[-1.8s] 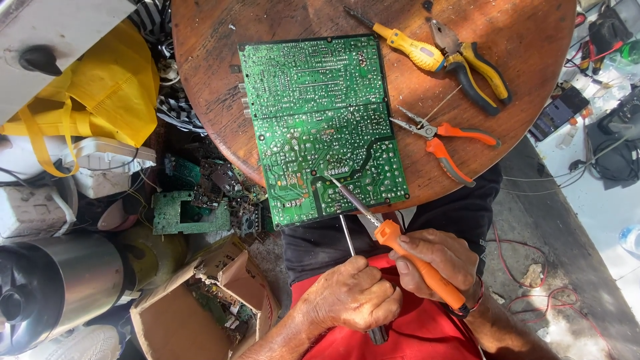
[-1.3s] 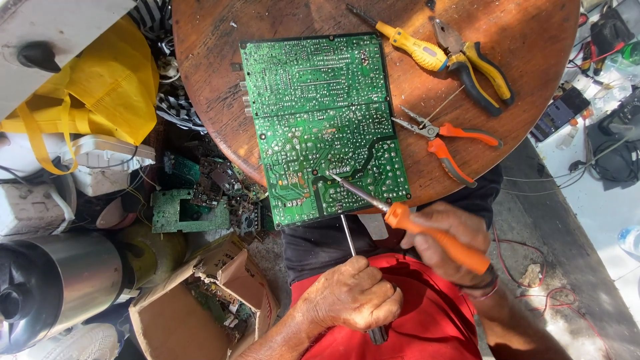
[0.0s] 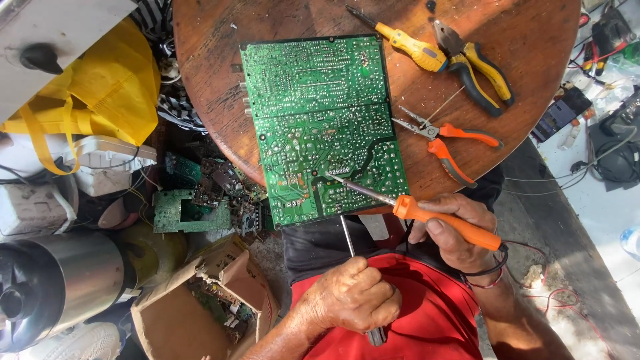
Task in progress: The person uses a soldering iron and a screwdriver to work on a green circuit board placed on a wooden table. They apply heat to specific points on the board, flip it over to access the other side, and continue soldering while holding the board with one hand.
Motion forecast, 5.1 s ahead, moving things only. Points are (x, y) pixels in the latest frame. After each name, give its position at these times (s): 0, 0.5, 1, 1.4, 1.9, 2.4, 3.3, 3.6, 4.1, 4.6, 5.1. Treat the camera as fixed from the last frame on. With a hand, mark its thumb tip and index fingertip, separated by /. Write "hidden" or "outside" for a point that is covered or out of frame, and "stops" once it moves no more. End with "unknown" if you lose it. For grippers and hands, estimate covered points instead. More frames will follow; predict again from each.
green circuit board: (324, 128) (324, 128) (324, 128) (324, 128) (324, 128) (324, 128) (321, 130) (312, 130) stops
orange soldering iron: (412, 210) (412, 211) (384, 247) (397, 250) (412, 217) (407, 208) (434, 193) (408, 177) (394, 170) stops
black-handled screwdriver: (360, 280) (363, 279) (368, 279) (367, 277) (368, 278) (367, 276) (351, 279) (320, 281) stops
left hand: (399, 295)/(389, 297) (403, 293)/(390, 297) (397, 296)/(397, 301) (402, 288)/(396, 296) (408, 287)/(388, 300) (406, 284)/(385, 302) (386, 293)/(380, 299) (351, 309)/(348, 302) (345, 304)/(344, 303) stops
right hand: (430, 221)/(420, 206) (430, 225)/(422, 210) (383, 269)/(386, 252) (400, 269)/(407, 249) (428, 230)/(422, 219) (423, 224)/(417, 206) (457, 206)/(447, 189) (429, 177)/(413, 170) (413, 170)/(398, 162) (414, 181)/(401, 170) (415, 177)/(404, 166)

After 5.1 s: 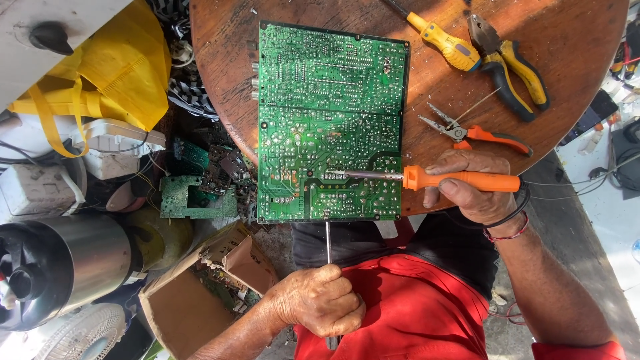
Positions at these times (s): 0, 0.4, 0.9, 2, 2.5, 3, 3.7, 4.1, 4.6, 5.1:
green circuit board: (332, 125) (332, 125) (332, 125) (332, 125) (329, 103) (344, 111) (356, 93) (368, 66) (379, 100) (349, 142)
orange soldering iron: (420, 178) (421, 181) (421, 185) (474, 200) (446, 165) (506, 134) (550, 78) (591, 37) outside (494, 104)
black-handled screwdriver: (330, 282) (331, 281) (330, 281) (344, 286) outside hidden (170, 349) (221, 121) (306, 202) (297, 230)
left hand: (362, 310)/(356, 306) (363, 312)/(357, 306) (363, 311)/(356, 306) (382, 315)/(374, 313) outside unknown
right hand: (440, 183)/(428, 171) (442, 187)/(428, 175) (444, 192)/(432, 176) (493, 243)/(493, 207) (414, 202)/(446, 196) (454, 180)/(502, 170) (488, 136)/(538, 119) (534, 97)/(580, 67) (561, 7)/outside (395, 149)/(458, 133)

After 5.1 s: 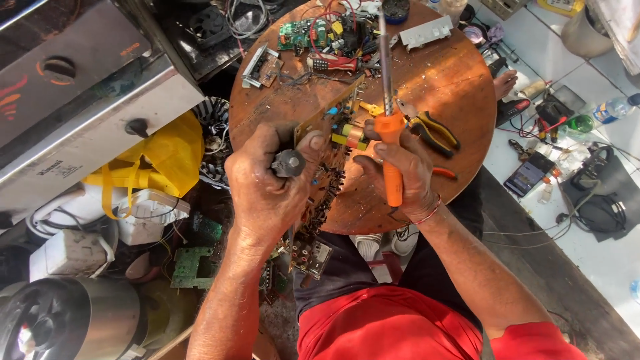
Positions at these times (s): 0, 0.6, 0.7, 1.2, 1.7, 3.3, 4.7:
green circuit board: (325, 165) (327, 159) (324, 156) (311, 172) (319, 189) (310, 178) (313, 186)
orange soldering iron: (389, 124) (396, 97) (394, 90) (384, 126) (418, 91) (400, 129) (381, 116)
black-handled screwdriver: (287, 166) (274, 267) (293, 258) (260, 231) (296, 147) (288, 286) (311, 232)
left hand: (316, 138)/(302, 134) (301, 293)/(281, 220) (322, 252)/(296, 218) (278, 210)/(275, 214) (332, 166)/(316, 159) (312, 273)/(308, 254) (321, 204)/(325, 212)
right hand: (348, 158)/(372, 137) (368, 132)/(389, 116) (366, 125)/(383, 109) (366, 153)/(377, 139) (395, 156)/(422, 114) (362, 134)/(387, 114) (359, 140)/(378, 119)

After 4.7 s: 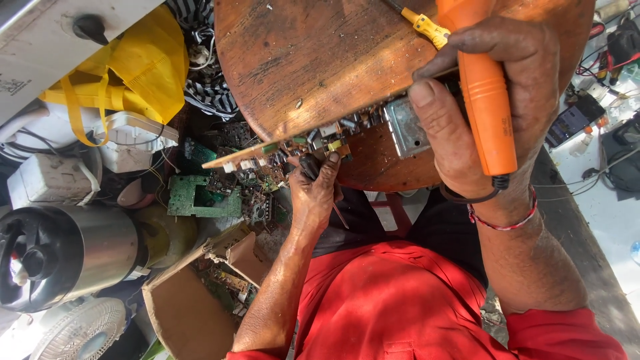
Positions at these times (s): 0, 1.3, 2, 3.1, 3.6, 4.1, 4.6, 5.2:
green circuit board: (325, 130) (313, 138) (226, 120) (362, 144) stops
orange soldering iron: (472, 40) (454, 57) (316, 43) (509, 83) (507, 79) stops
black-handled screwdriver: (320, 188) (316, 181) hidden (271, 259) (313, 246) (329, 218) (331, 207) (345, 215)
left hand: (335, 155)/(338, 163) (329, 144)/(330, 166) (337, 152)/(342, 180) (290, 236)/(310, 215) (262, 313)/(348, 244) (290, 272)/(354, 205) (292, 258)/(352, 194) (328, 268)/(349, 189)
right hand: (420, 81)/(464, 45) (415, 137)/(445, 87) (318, 193)/(336, 105) (476, 148)/(524, 115) (472, 147)/(520, 112) (473, 149)/(517, 113) stops

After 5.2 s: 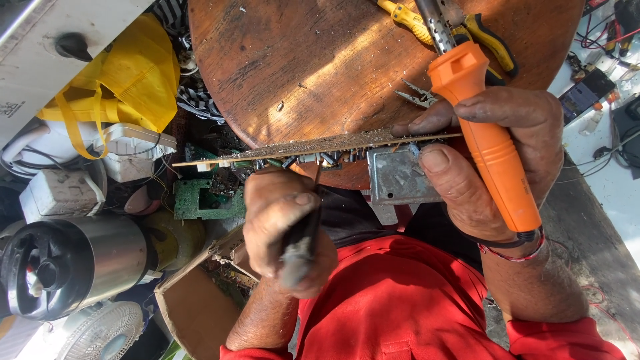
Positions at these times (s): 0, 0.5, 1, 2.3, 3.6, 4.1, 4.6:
green circuit board: (322, 151) (339, 138) (325, 149) (504, 88) (464, 86) (417, 43) (345, 51)
orange soldering iron: (461, 77) (462, 71) (465, 78) outside outside (638, 14) (547, 37)
black-handled screwdriver: (304, 230) (318, 190) (312, 207) (255, 227) (284, 233) (202, 242) (291, 162)
left hand: (285, 286)/(309, 202) (307, 225)/(319, 128) (360, 257)/(306, 220) (251, 262)/(206, 250) (279, 281)/(232, 267) (169, 268)/(151, 275) (326, 147)/(292, 125)
right hand: (433, 153)/(473, 112) (428, 153)/(470, 110) (438, 156)/(479, 119) outside (636, 25)/outside (613, 2)/outside (475, 4)/outside

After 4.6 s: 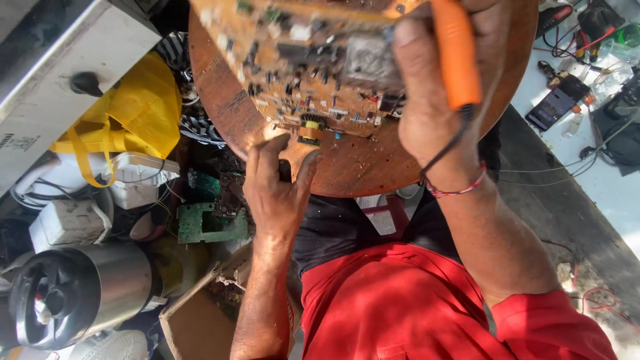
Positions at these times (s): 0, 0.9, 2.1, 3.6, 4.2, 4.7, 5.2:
green circuit board: (315, 65) (237, 95) (291, 139) (313, 162) (298, 156) (286, 150) (276, 138)
orange soldering iron: (452, 40) (492, 3) hidden outside stops
black-handled screwdriver: (284, 170) (160, 174) (252, 205) (515, 265) (417, 153) (396, 108) (365, 70)
left hand: (315, 155)/(282, 136) (183, 95)/(135, 94) (232, 158)/(220, 163) (268, 212)/(205, 192) (253, 184)/(196, 165) (254, 186)/(185, 145) (362, 108)/(350, 108)
right hand: (408, 22)/outside (449, 36)/(465, 7) unknown

